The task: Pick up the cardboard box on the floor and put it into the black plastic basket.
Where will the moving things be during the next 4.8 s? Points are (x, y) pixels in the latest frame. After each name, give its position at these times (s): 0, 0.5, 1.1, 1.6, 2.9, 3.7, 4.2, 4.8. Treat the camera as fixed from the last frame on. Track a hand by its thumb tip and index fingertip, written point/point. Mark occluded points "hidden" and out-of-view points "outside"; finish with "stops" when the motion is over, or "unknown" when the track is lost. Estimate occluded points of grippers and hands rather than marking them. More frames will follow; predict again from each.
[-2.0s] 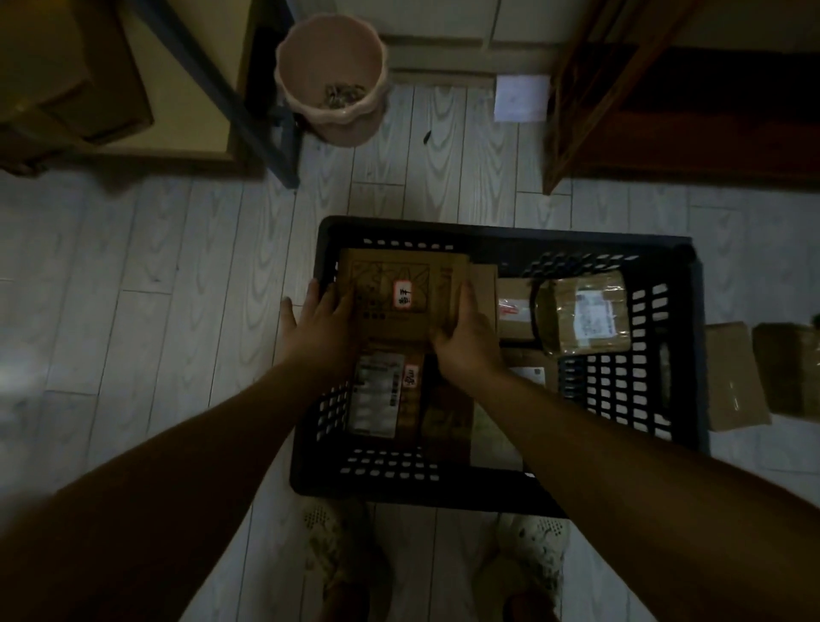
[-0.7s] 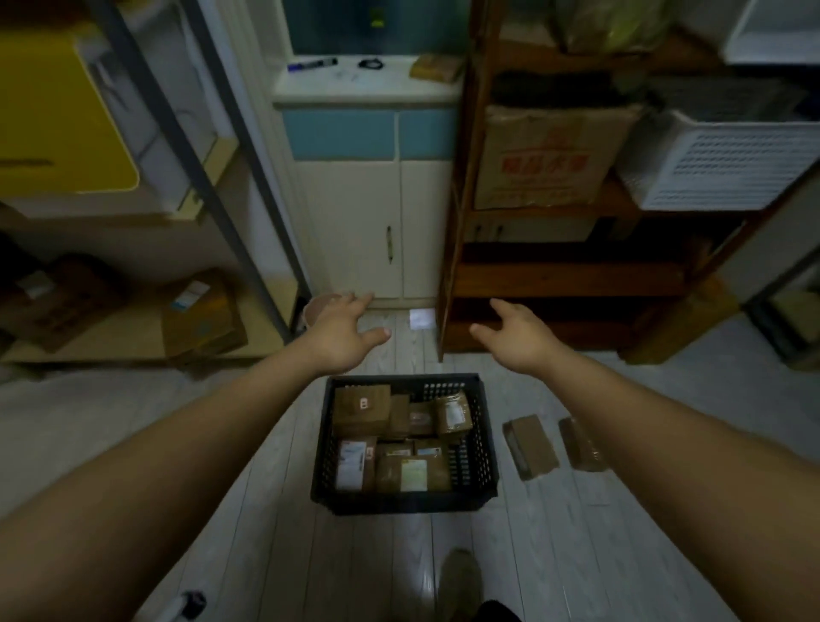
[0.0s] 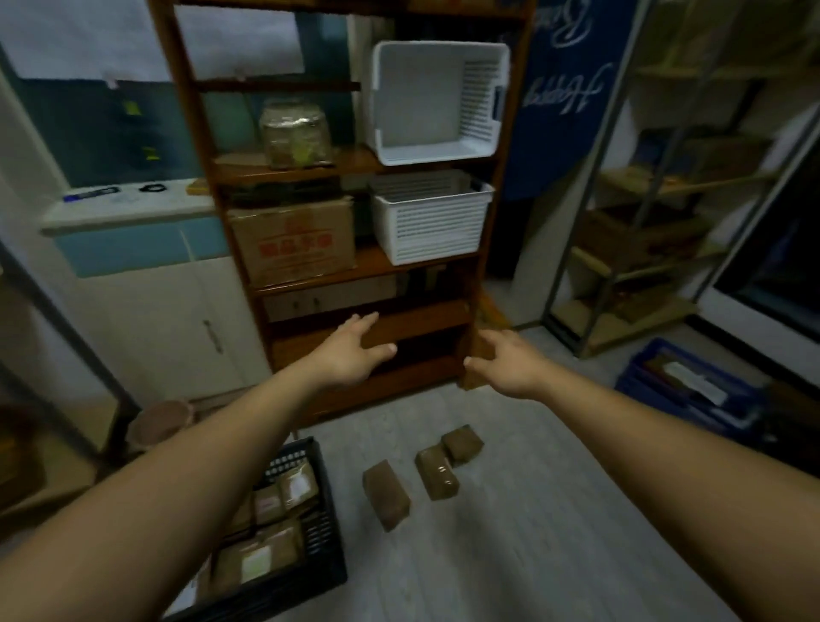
small cardboard box with torn white label: (463, 444) (463, 444) (463, 444) (463, 444) (450, 377) (439, 258) (277, 331) (154, 339)
left hand: (398, 342)/(379, 308) (479, 314)/(461, 293) (456, 315)/(436, 312) (461, 371)/(445, 374) (445, 383)/(439, 383) (431, 257)/(410, 247) (260, 338)/(225, 302) (134, 349)/(91, 331)
right hand: (459, 355)/(478, 329) (528, 324)/(540, 309) (502, 313)/(503, 315) (488, 356)/(487, 354) (464, 371)/(462, 365) (460, 252)/(461, 223) (307, 307)/(309, 281) (166, 352)/(189, 289)

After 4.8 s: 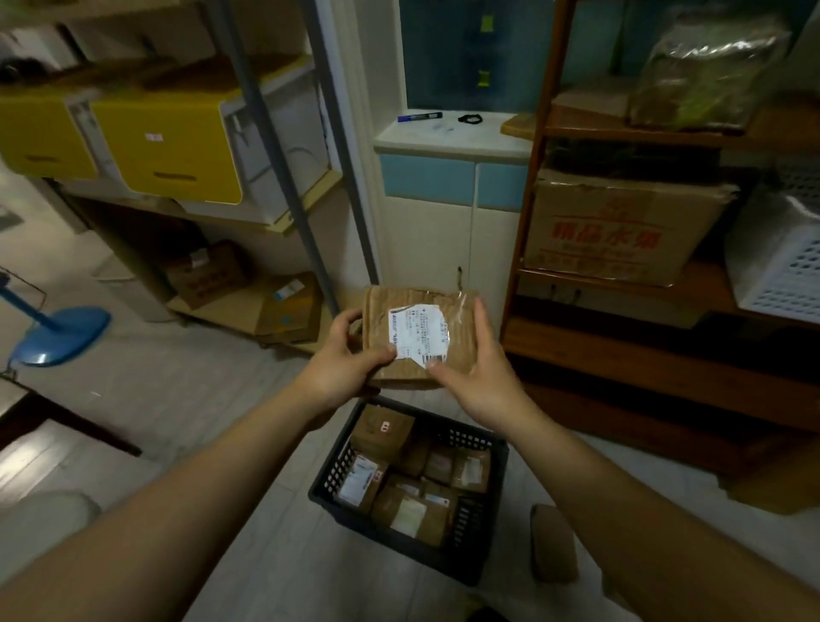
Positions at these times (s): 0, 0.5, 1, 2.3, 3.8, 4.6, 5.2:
small cardboard box with torn white label: (418, 333) (408, 325) (431, 411) (440, 445) stops
left hand: (396, 347)/(371, 302) (396, 340)/(403, 313) (427, 423)/(425, 394) (408, 427)/(402, 414) outside (672, 532)/(646, 511) (644, 573)/(640, 575)
right hand: (423, 363)/(475, 289) (394, 357)/(437, 306) (427, 432)/(448, 400) (458, 436)/(465, 442) outside (723, 549)/(730, 541) (639, 577)/(635, 573)

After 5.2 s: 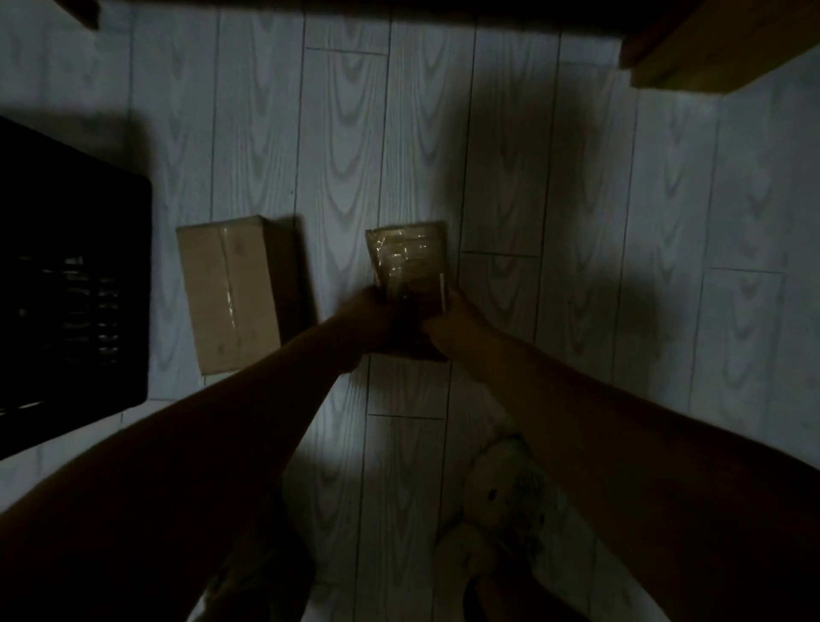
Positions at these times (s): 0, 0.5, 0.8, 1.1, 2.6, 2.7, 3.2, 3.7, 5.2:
tape-wrapped cardboard box with yellow-white label: (410, 285) hidden hidden hidden hidden hidden hidden outside outside

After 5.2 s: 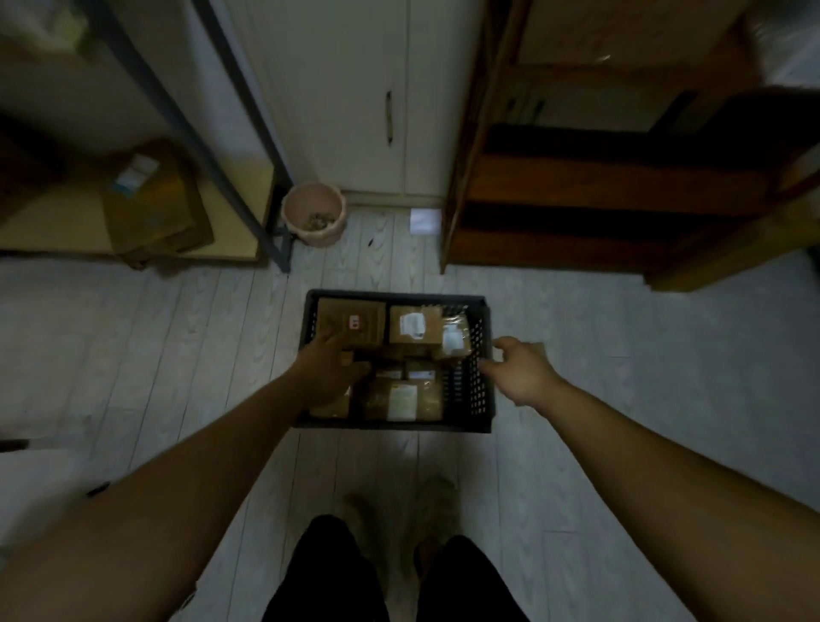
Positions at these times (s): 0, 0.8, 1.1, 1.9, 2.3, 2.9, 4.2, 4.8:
oblong cardboard box with large shipping label: (536, 350) (536, 350) (536, 350) (529, 366) (596, 333) (699, 247) (397, 367) (391, 382)
left hand: (372, 365)/(368, 342) (654, 325)/(614, 297) (619, 363)/(583, 345) (537, 378)/(524, 371) (600, 347)/(592, 342) (749, 299)/(645, 263) (379, 387)/(378, 362) (374, 401)/(372, 378)
right hand: (478, 361)/(486, 347) (757, 333)/(755, 309) (690, 341)/(691, 324) (537, 385)/(538, 372) (618, 344)/(617, 328) outside (413, 387)/(413, 349) (404, 405)/(403, 374)

